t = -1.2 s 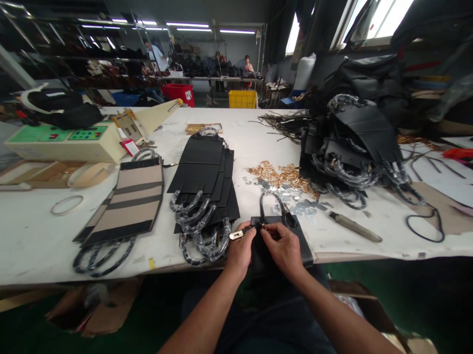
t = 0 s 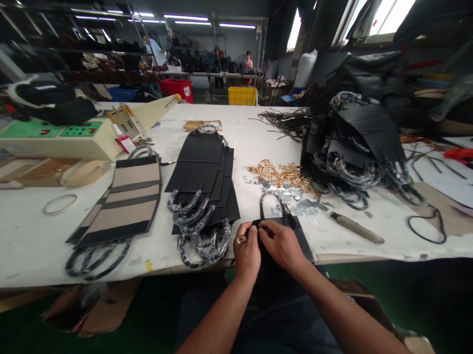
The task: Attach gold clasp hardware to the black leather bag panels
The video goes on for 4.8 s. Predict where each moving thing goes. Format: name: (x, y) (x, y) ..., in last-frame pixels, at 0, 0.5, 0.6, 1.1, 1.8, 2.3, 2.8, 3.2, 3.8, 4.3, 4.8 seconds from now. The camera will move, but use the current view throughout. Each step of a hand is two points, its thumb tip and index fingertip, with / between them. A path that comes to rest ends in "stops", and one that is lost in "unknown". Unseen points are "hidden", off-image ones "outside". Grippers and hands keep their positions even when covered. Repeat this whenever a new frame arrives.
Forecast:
black leather bag panel with handles: (275, 254) (278, 250) (272, 249) (278, 251) (290, 254) (271, 254) (277, 255) (276, 256) (274, 262) (276, 269) (277, 268)
small gold clasp piece: (259, 228) (261, 224) (257, 226) (265, 228) (278, 232) hidden hidden hidden hidden hidden hidden
small gold clasp piece: hidden hidden hidden hidden (311, 216) (303, 221) (294, 226) (296, 231) (296, 234) (299, 240) hidden
left hand: (254, 226)/(257, 226) (250, 222)/(251, 221) (248, 221)/(249, 219) unknown
right hand: (262, 230)/(257, 229) (260, 228)/(258, 217) (282, 217)/(278, 214) (313, 191)/(314, 194) (310, 216)/(308, 213) (288, 241)/(284, 237) (297, 228)/(294, 227) (299, 234)/(297, 233) (300, 240)/(297, 238) (301, 244)/(299, 243) (302, 246)/(297, 241)

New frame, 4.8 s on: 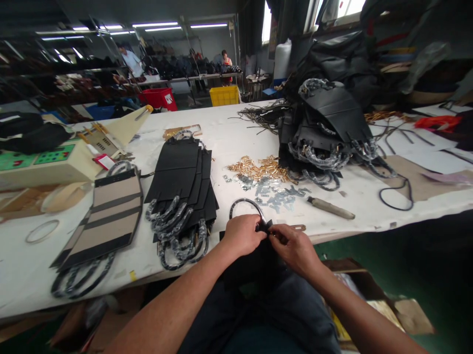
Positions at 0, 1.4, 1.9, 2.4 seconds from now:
black leather bag panel with handles: (250, 261) (115, 318) outside (64, 191)
small gold clasp piece: hidden (197, 218) (83, 228) hidden
left hand: (263, 234)/(259, 231) outside/(29, 330) outside (87, 197)/(82, 185)
right hand: (272, 236)/(268, 232) (182, 257)/(192, 229) (192, 196)/(200, 207) (222, 205)/(224, 212)

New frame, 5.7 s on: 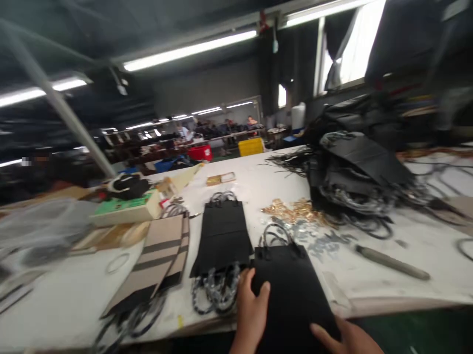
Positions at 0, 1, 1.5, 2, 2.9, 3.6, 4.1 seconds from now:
small stack of black leather bag panels: (290, 300) (297, 287) (295, 294) (293, 302) (292, 309) (286, 310) (288, 308)
small gold clasp piece: hidden (310, 216) (291, 249) (289, 263) (279, 264) (273, 267) (270, 264)
left hand: (268, 282)/(258, 270) (272, 261)/(265, 264) (273, 255)/(266, 245) (276, 259)/(273, 257) (258, 261)/(260, 258) (258, 267)/(260, 260) (259, 268)/(261, 261)

